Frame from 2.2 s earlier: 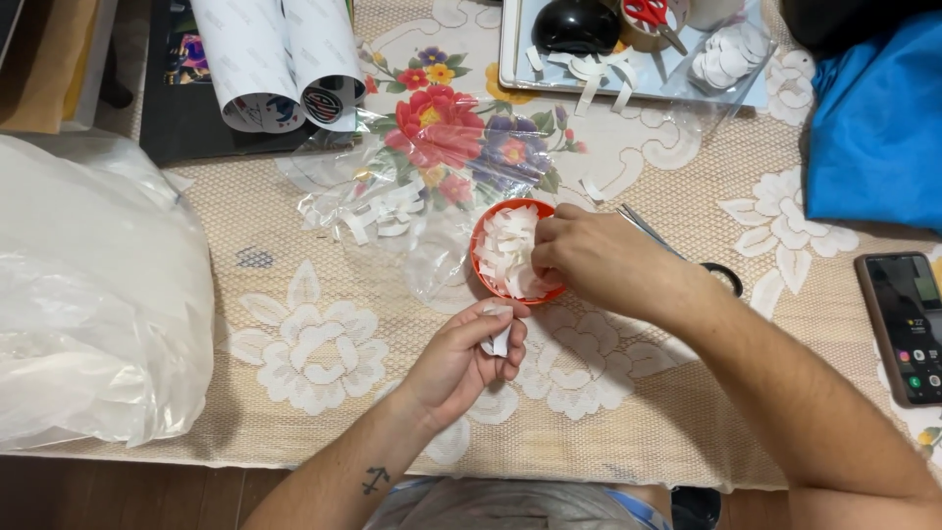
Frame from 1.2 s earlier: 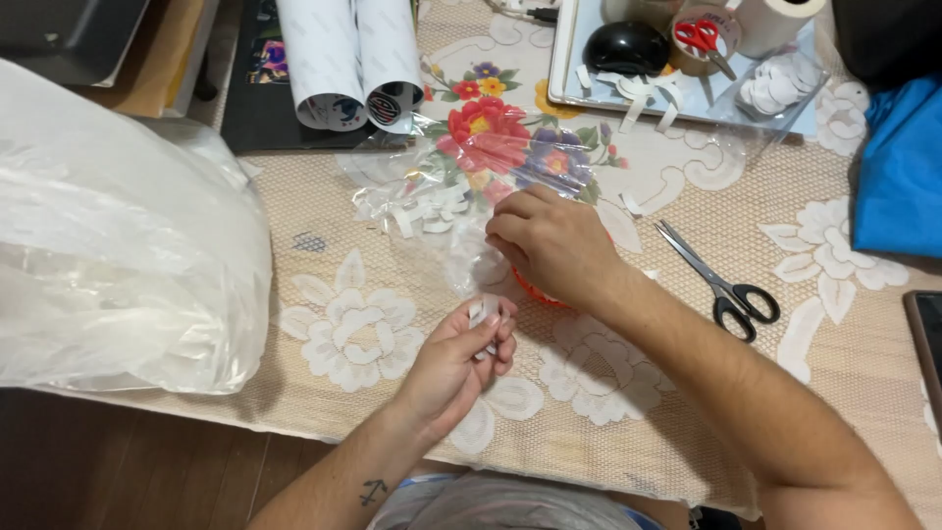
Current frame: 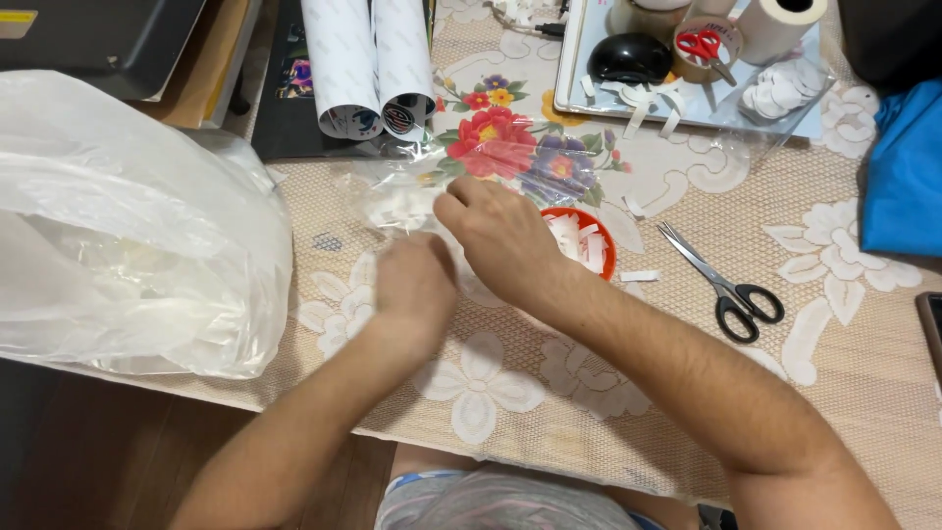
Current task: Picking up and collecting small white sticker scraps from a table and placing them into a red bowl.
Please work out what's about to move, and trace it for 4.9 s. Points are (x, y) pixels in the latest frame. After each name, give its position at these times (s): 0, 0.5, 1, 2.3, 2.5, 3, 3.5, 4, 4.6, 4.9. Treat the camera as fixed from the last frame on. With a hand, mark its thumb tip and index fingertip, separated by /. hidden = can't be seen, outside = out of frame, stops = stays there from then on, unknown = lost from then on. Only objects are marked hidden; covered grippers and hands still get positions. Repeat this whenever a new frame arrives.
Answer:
clear plastic zip bag: (427, 194) (419, 217) (391, 191) (532, 179) (512, 175) (488, 189) (486, 188) (492, 188) (496, 196) (496, 196)
left hand: (438, 257)/(434, 261) (435, 282)/(454, 231) (425, 196)/(431, 179) (533, 192)/(510, 188) (521, 220)/(512, 214) (465, 270)/(469, 245) (490, 275)/(505, 269) (464, 228)/(483, 226) (466, 226)/(478, 216) (468, 228)/(480, 216)
right hand: (462, 217)/(455, 219) (467, 248)/(426, 191) (465, 273)/(415, 202) (588, 178)/(597, 80) (637, 199)/(641, 171) (628, 198)/(624, 186) (529, 278)/(523, 284) (503, 254)/(489, 243) (574, 285)/(562, 261) (553, 276)/(547, 264)

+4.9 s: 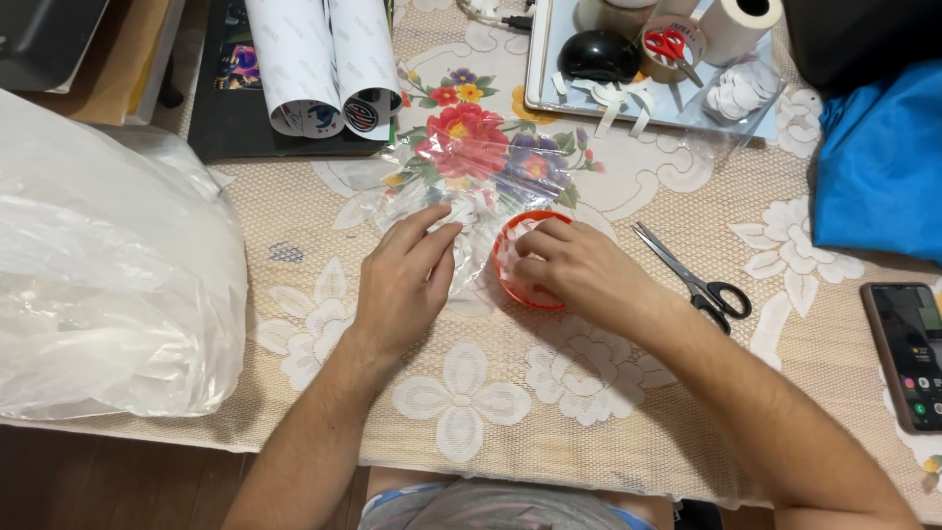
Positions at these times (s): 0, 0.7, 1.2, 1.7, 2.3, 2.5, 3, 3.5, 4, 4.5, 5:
bunch of white sticker scraps: hidden (582, 258) (580, 356) (565, 343) (566, 344) (566, 341) (571, 338) (595, 350) (599, 362) (613, 341) (608, 353)
left hand: (445, 240)/(459, 228) (459, 245)/(465, 233) (585, 391)/(571, 339) (560, 360)/(557, 351) (551, 340)/(562, 340) (554, 342)/(563, 345) (567, 344)/(566, 354) (593, 348)/(595, 331) (597, 353)/(620, 331) (547, 365)/(563, 353) (592, 366)/(606, 359)
right hand: (532, 284)/(525, 272) (592, 267)/(585, 260) (588, 355)/(577, 352) (581, 346)/(570, 339) (585, 337)/(569, 329) (588, 345)/(571, 331) (590, 338)/(576, 327) (621, 306)/(572, 329) (607, 307)/(570, 319) (634, 310)/(602, 331) (634, 323)/(600, 343)

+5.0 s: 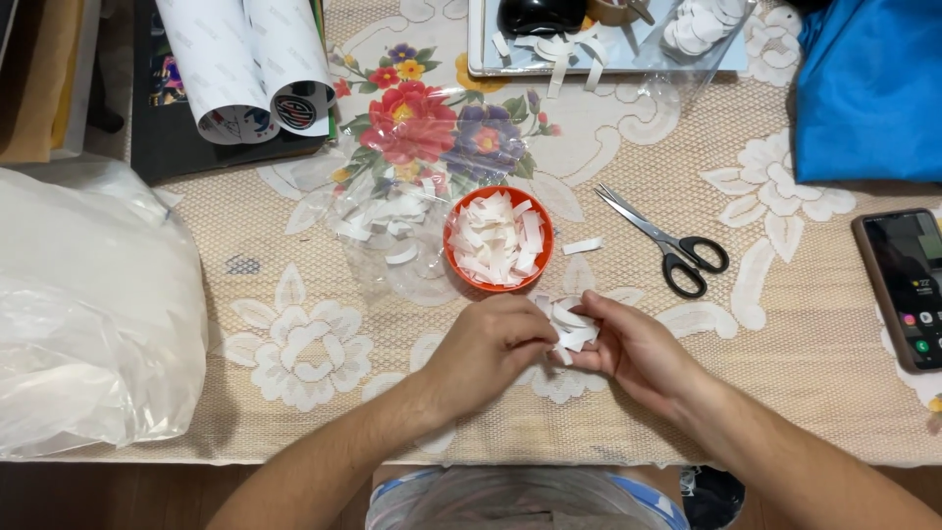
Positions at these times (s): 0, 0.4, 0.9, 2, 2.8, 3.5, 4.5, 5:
bunch of white sticker scraps: (573, 327) (591, 318) (605, 309) (547, 323) hidden hidden hidden hidden
left hand: (548, 344)/(561, 335) (524, 327)/(542, 317) (547, 343)/(556, 329) (414, 261)/(421, 244) (358, 169)/(401, 121) (316, 114)/(366, 69) (349, 183)/(399, 158) (315, 167)/(349, 173)
right hand: (596, 292)/(566, 317) (615, 281)/(584, 308) (627, 277)/(598, 298) (541, 314)/(529, 311) (440, 168)/(417, 160) (475, 228)/(460, 207) (437, 158)/(437, 148) (499, 191)/(490, 191)

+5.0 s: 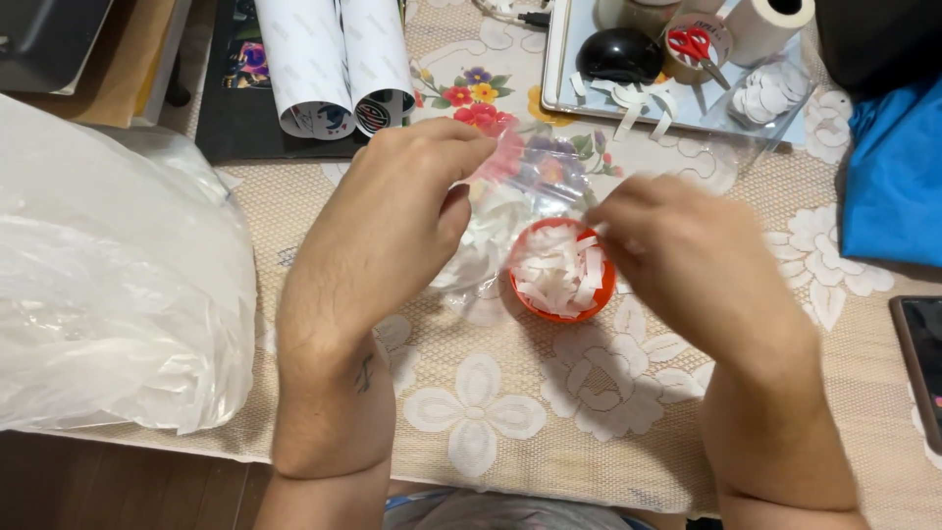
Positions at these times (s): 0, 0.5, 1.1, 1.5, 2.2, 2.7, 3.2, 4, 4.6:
clear plastic zip bag: (503, 213) (499, 215) (497, 213) (524, 199) (469, 217) stops
bunch of white sticker scraps: hidden hidden (568, 239) (607, 280) (583, 341) (579, 357) (568, 356) stops
left hand: (452, 187)/(482, 197) (434, 193)/(454, 200) (411, 191)/(421, 200) (502, 215)/(527, 167) (528, 302)/(602, 302) (597, 351)/(611, 336) (580, 348)/(599, 335) (567, 340)/(594, 332) (551, 315)/(594, 332)
right hand: (599, 231)/(588, 228) (566, 268)/(559, 274) (578, 247)/(572, 234) (630, 287)/(621, 270) (603, 403)/(589, 369) (632, 323)/(629, 318) (597, 279)/(582, 247) (585, 274)/(573, 258) (588, 349)/(576, 343)

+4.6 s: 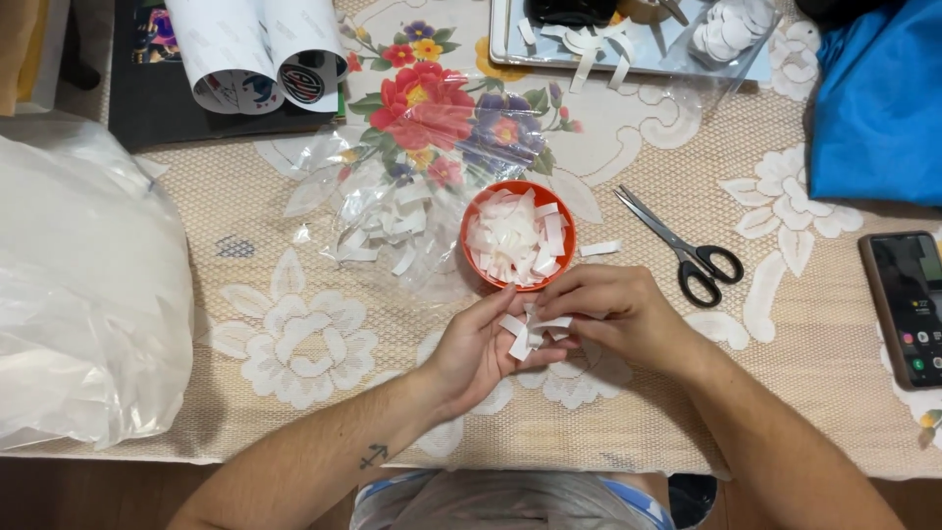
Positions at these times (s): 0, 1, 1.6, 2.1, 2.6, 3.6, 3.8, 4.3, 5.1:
left hand: (512, 287)/(560, 301) (551, 343)/(559, 313) (542, 333)/(555, 316) (515, 277)/(552, 299) (529, 302)/(556, 312) (519, 286)/(553, 306) (537, 315)/(557, 312) (537, 314)/(550, 310) (501, 272)/(557, 304)
right hand: (550, 320)/(536, 315) (575, 254)/(565, 236) (548, 215)/(546, 207) (552, 305)/(538, 300) (577, 335)/(582, 325) (545, 342)/(551, 325) (565, 259)/(565, 246) (548, 243)/(553, 236) (545, 331)/(544, 317)

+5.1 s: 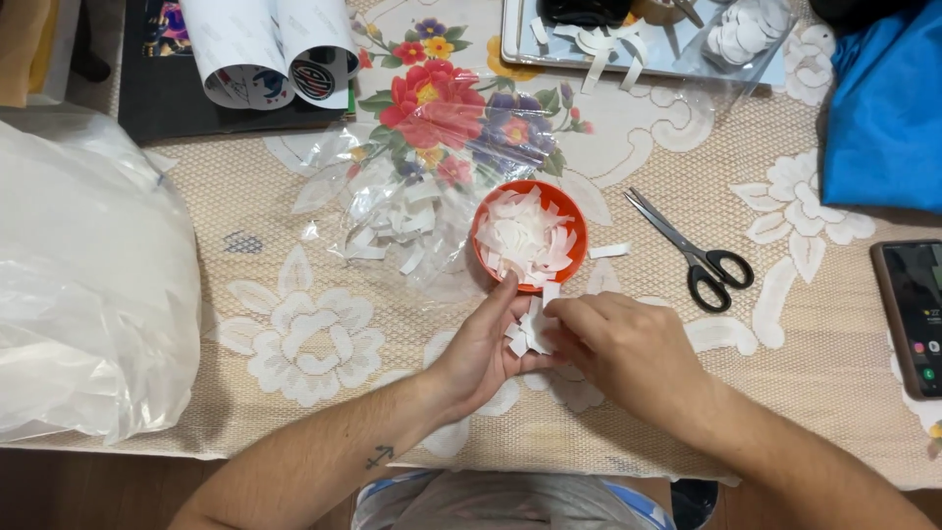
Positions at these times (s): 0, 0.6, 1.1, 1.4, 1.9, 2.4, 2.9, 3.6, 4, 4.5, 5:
left hand: (511, 272)/(567, 306) (541, 320)/(563, 313) (539, 314)/(566, 310) (522, 291)/(563, 298) (537, 300)/(566, 301) (538, 306)/(561, 303) (530, 286)/(566, 300) (551, 330)/(565, 314) (552, 329)/(568, 313) (551, 326)/(569, 314) (534, 308)/(567, 306)
right hand: (554, 332)/(554, 318) (561, 249)/(560, 252) (580, 251)/(568, 251) (584, 304)/(578, 304) (564, 309)/(555, 312) (559, 350)/(567, 331) (566, 330)/(567, 329) (547, 257)/(548, 240) (558, 243)/(548, 228) (548, 245)/(535, 235) (573, 278)/(565, 260)

